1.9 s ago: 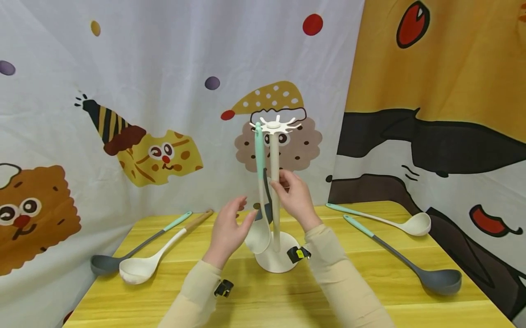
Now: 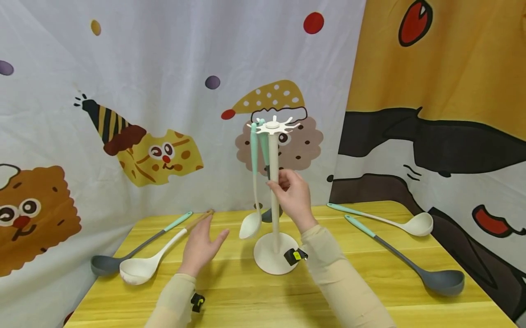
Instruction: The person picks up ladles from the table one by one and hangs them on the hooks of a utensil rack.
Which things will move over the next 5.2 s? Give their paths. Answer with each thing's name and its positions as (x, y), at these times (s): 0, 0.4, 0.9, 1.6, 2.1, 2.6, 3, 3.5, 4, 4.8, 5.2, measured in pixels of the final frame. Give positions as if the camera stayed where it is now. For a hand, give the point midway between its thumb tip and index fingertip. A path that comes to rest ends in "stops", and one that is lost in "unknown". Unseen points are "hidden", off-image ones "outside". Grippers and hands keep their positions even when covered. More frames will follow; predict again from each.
left hand: (219, 223) (217, 222) (214, 222) (201, 222) (193, 226) (189, 233) (187, 236) (183, 238) stops

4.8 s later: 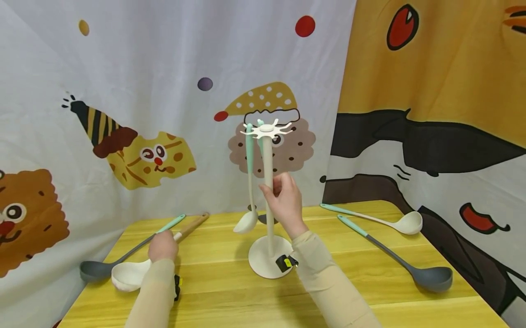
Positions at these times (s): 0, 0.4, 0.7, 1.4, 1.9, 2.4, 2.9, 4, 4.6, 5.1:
white ladle with wooden handle: (159, 251) (161, 249) (166, 245) (177, 241) (185, 237) (194, 230) (201, 223) (209, 211) (211, 205) (210, 200)
left hand: (171, 244) (175, 242) (179, 239) (188, 235) (192, 230) (200, 226) (205, 219) (210, 212) (212, 208) (212, 204)

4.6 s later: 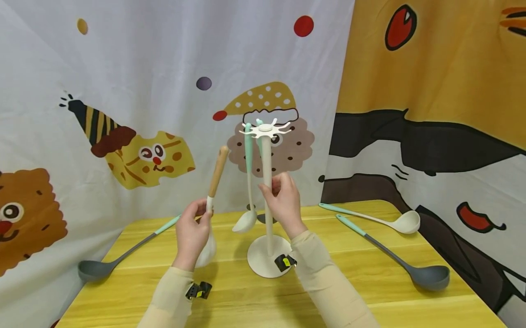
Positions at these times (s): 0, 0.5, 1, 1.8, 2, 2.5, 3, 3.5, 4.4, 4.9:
white ladle with wooden handle: (210, 204) (208, 199) (212, 195) (221, 191) (222, 190) (226, 190) (230, 191) (234, 193) (241, 193) (241, 193)
left hand: (211, 207) (210, 203) (215, 199) (223, 194) (226, 193) (229, 193) (234, 195) (238, 197) stops

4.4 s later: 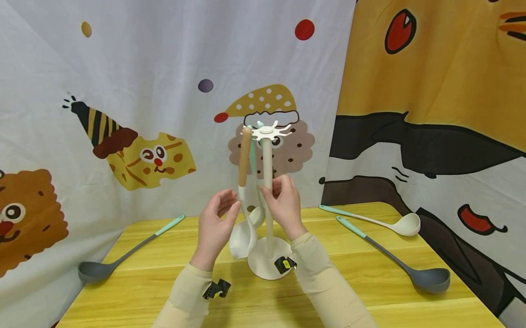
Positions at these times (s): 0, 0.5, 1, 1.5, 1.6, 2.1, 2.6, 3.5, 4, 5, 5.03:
left hand: (237, 198) (237, 202) (229, 206) (219, 213) (217, 214) (208, 219) (200, 223) (181, 230) (170, 232) (149, 237) (148, 237)

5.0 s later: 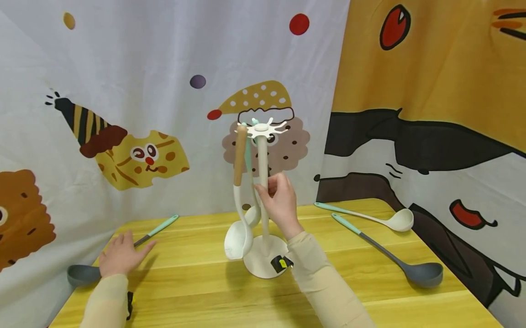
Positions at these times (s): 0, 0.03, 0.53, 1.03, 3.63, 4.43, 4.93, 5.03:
gray ladle with mint handle: (134, 244) (134, 244) (134, 244) (128, 250) (132, 253) (141, 242) (151, 235) (154, 233)
left hand: (141, 238) (141, 238) (135, 242) (128, 251) (130, 257) (139, 246) (150, 242) (152, 242)

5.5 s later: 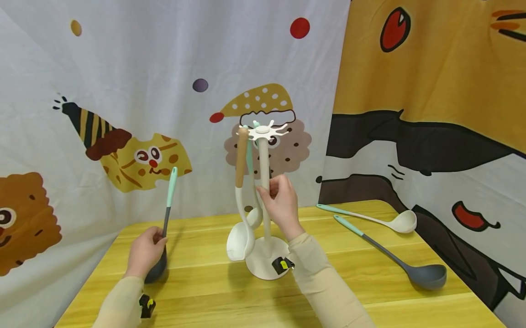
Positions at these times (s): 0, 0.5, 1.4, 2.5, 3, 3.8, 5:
gray ladle with mint handle: (165, 226) (172, 218) (188, 209) (206, 206) (218, 207) (234, 211) (243, 214)
left hand: (164, 239) (173, 231) (191, 226) (209, 228) (219, 230) (237, 233) (246, 235)

